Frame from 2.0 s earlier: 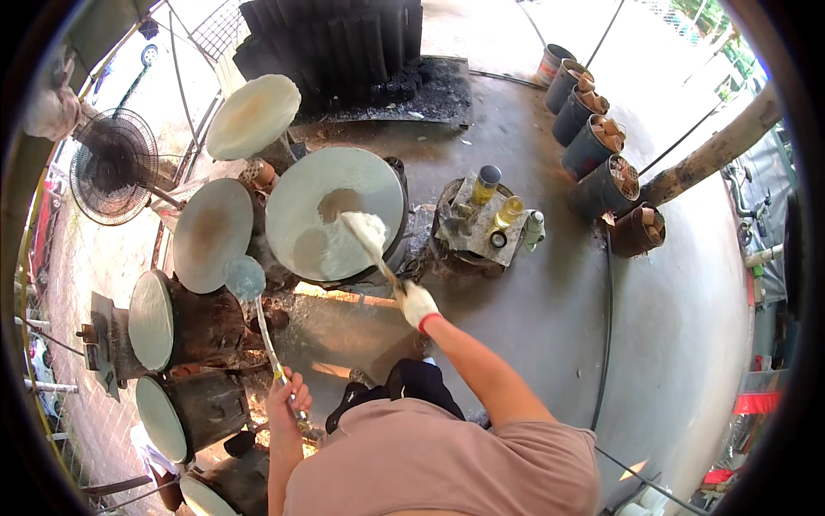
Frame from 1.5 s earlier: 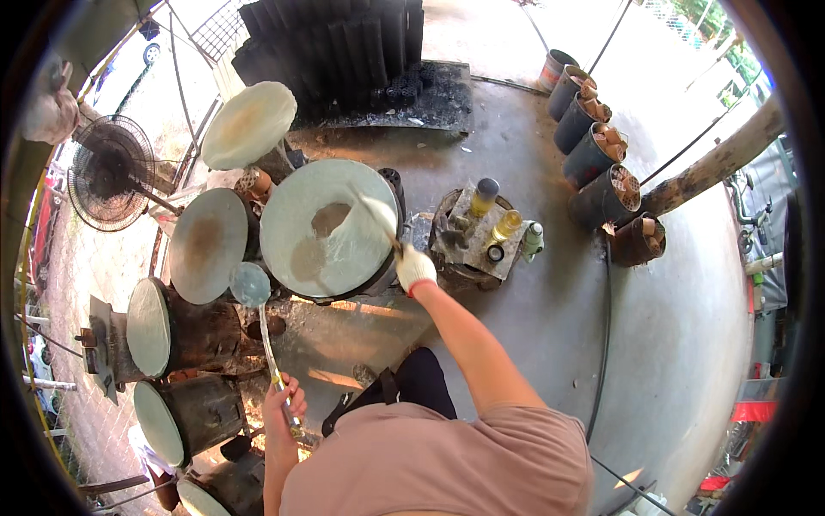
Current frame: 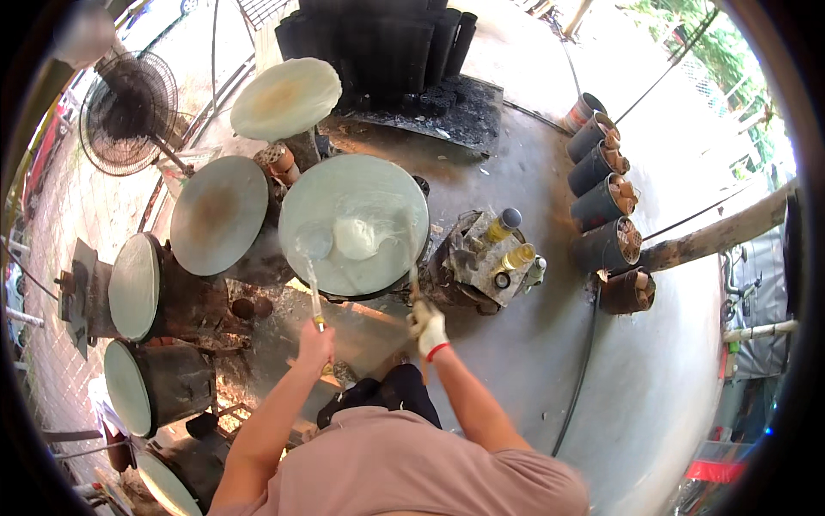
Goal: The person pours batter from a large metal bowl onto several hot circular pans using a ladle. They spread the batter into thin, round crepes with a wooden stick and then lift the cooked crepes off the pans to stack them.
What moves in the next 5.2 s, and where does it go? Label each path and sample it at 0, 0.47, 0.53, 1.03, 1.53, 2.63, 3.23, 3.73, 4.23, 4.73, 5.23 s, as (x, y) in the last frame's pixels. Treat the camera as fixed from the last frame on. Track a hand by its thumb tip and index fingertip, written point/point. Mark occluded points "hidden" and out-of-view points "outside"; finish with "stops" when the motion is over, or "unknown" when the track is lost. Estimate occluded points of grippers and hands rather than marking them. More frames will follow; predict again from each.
metal ladle with yellow handle: (313, 284) (309, 286) (312, 286) (208, 274) (164, 234) (209, 195) (190, 205) (169, 224) (151, 233) (153, 258) (154, 277)
long flat wooden spreading stick: (415, 277) (391, 276) (375, 296) (326, 214) (299, 249) (254, 238) (255, 224) (226, 214) (241, 205) (222, 228) (235, 197)
left hand: (331, 335)/(325, 332) (319, 340)/(319, 337) (317, 333)/(317, 333) (220, 313)/(217, 312) (165, 268)/(166, 265) (194, 233)/(194, 226) (168, 247)/(171, 226) (160, 255)/(158, 242) (158, 268)/(159, 263) (165, 291)/(166, 287) (171, 306)/(170, 302)
right hand: (407, 304)/(403, 299) (400, 298)/(398, 287) (390, 307)/(387, 294) (339, 229)/(340, 220) (298, 268)/(304, 262) (248, 247)/(257, 242) (245, 233)/(252, 227) (233, 230)/(237, 227) (237, 216)/(241, 212) (233, 223)/(235, 224) (231, 207)/(234, 211)

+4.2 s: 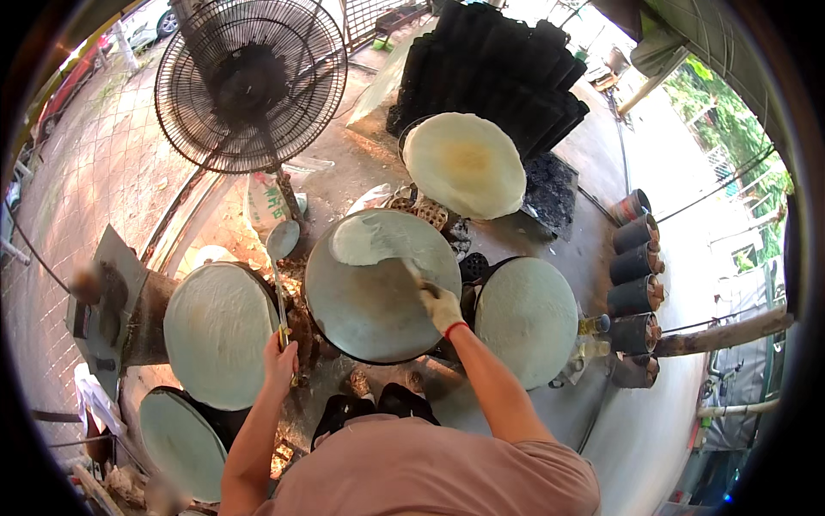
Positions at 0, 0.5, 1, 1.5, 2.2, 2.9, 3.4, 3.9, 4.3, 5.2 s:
metal ladle with yellow handle: (278, 286) (285, 326) (289, 354) (341, 368) (352, 393) (246, 446) (270, 458) (342, 448) (372, 436) (322, 423)
long flat wooden spreading stick: (421, 281) (390, 301) (414, 269) (400, 305) (407, 330) (351, 371) (400, 365) (418, 362) (431, 374) (452, 326)
left hand: (294, 341)/(292, 332) (314, 376)/(310, 370) (327, 398)/(320, 390) (355, 430)/(344, 415) (357, 447)/(347, 433) (284, 492)/(280, 487) (304, 502)/(299, 495) (370, 495)/(369, 488) (401, 487)/(396, 479) (350, 474)/(345, 466)
right hand: (418, 295)/(416, 287) (413, 302)/(406, 300) (410, 282)/(408, 284) (415, 301)/(411, 303) (435, 331)/(433, 334) (345, 386)/(343, 389) (390, 379)/(388, 381) (435, 375)/(434, 371) (445, 385)/(442, 377) (444, 334)/(445, 324)

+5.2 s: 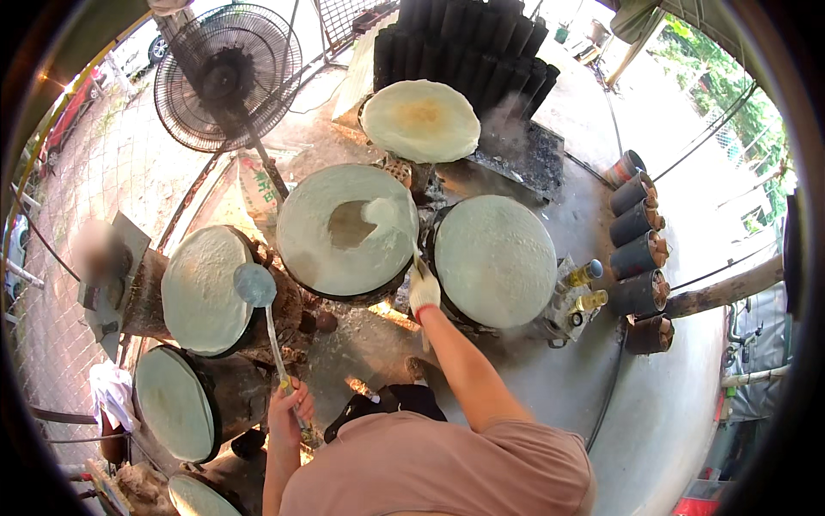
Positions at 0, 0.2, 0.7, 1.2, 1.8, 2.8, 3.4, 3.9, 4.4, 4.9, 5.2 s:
metal ladle with yellow handle: (272, 334) (271, 328) (288, 320) (312, 335) (317, 317) (285, 340) (174, 471) (166, 484) (147, 424) (163, 414) (187, 394)
long flat wooden spreading stick: (418, 264) (404, 311) (390, 250) (392, 254) (408, 247) (395, 276) (163, 340) (154, 323) (249, 246) (225, 223) (311, 79)
thin round crepe: (173, 404) (173, 404) (173, 404) (173, 404) (173, 404) (173, 404) (173, 404) (151, 390) (208, 293) (182, 277) (291, 169)
left hand: (296, 392)/(294, 386) (293, 388)/(290, 382) (307, 376)/(304, 370) (327, 378)/(328, 377) (337, 349)/(333, 353) (310, 371)/(309, 382) (200, 480)/(199, 480) (189, 495)/(187, 493) (166, 446)/(165, 442) (182, 431)/(182, 429) (208, 414)/(208, 410)
right hand: (410, 272)/(412, 265) (403, 318)/(405, 308) (395, 259)/(395, 253) (399, 256)/(395, 252) (410, 260)/(405, 257) (390, 289)/(384, 286) (173, 352)/(184, 345) (159, 347)/(161, 341) (241, 260)/(258, 254) (216, 245)/(219, 240) (309, 107)/(313, 105)

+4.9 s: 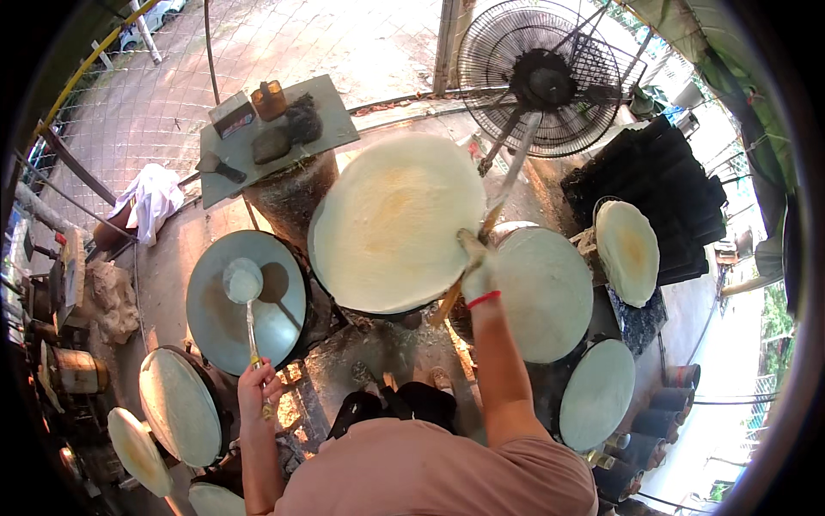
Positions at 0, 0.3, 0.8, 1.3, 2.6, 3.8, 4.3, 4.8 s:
metal ladle with yellow handle: (250, 329) (309, 338) (402, 336) (393, 407) outside hidden outside (269, 477)
long flat wooden spreading stick: (490, 222) (646, 196) (615, 260) (601, 246) outside hidden outside (358, 404)
thin round crepe: (397, 222) (580, 242) (640, 247) (629, 251) stops
left hand: (263, 363)/(264, 359) (321, 373)/(323, 369) (405, 377)/(409, 370) (415, 432)/(416, 441) outside unknown
right hand: (467, 233)/(464, 226) (631, 215)/(628, 212) (626, 267)/(625, 264) (606, 264)/(603, 258) outside unknown

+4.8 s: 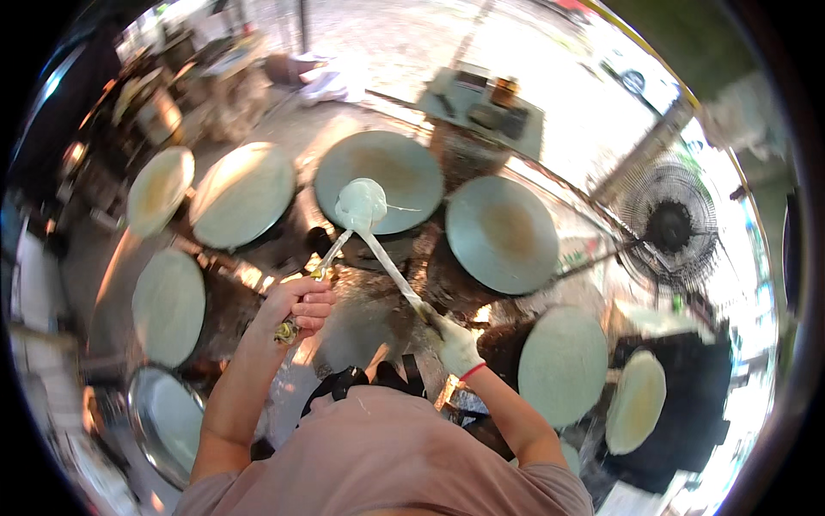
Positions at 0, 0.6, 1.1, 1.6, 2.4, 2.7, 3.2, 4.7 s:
metal ladle with yellow handle: (334, 250) (533, 203) (522, 242) (519, 208) (492, 194) (475, 185) (455, 161) (429, 257)
long flat wooden spreading stick: (412, 298) (520, 289) (511, 299) (511, 282) (512, 251) (515, 242) (529, 260) (530, 255)
left hand: (323, 283)/(312, 291) (501, 237)/(498, 230) (491, 245)/(494, 240) (482, 208)/(488, 205) (442, 186)/(464, 181) (426, 188)/(443, 179) (435, 193)/(436, 191) (397, 297)/(402, 282)
right hand: (427, 332)/(425, 308) (506, 305)/(511, 299) (497, 303)/(507, 303) (501, 280)/(506, 280) (508, 268)/(512, 268) (511, 258)/(510, 258) (530, 260)/(530, 259) (524, 263)/(518, 265)

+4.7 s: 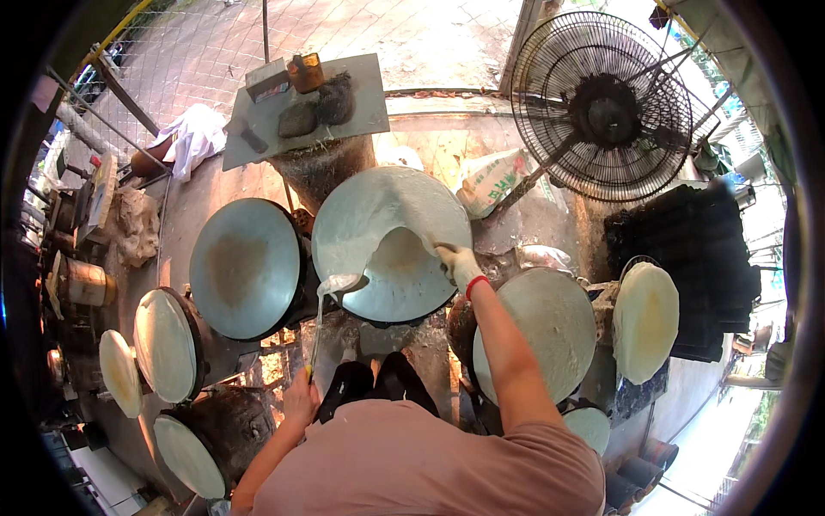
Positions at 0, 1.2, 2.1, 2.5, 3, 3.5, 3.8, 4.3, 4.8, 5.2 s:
metal ladle with yellow handle: (318, 325) (192, 310) (207, 340) (243, 349) (283, 350) (313, 351) (297, 334) (324, 340) (341, 304) (295, 338)
long flat wooden spreading stick: (432, 245) (327, 318) (395, 333) (419, 313) (446, 286) (439, 306) (436, 288) (418, 294) (423, 327) (396, 322)
left hand: (311, 385)/(307, 369) (204, 373)/(205, 364) (216, 396)/(218, 388) (250, 410)/(259, 405) (293, 412)/(294, 399) (293, 399)/(298, 395) (291, 380)/(300, 379) (322, 373)/(317, 380) (330, 350)/(330, 354) (291, 379)/(293, 379)
right hand: (428, 261)/(425, 262) (314, 328)/(323, 327) (383, 347)/(389, 344) (414, 336)/(418, 333) (439, 305)/(447, 291) (435, 319)/(438, 306) (440, 303)/(441, 293) (430, 311)/(427, 302) (421, 332)/(420, 320) (396, 343)/(398, 326)

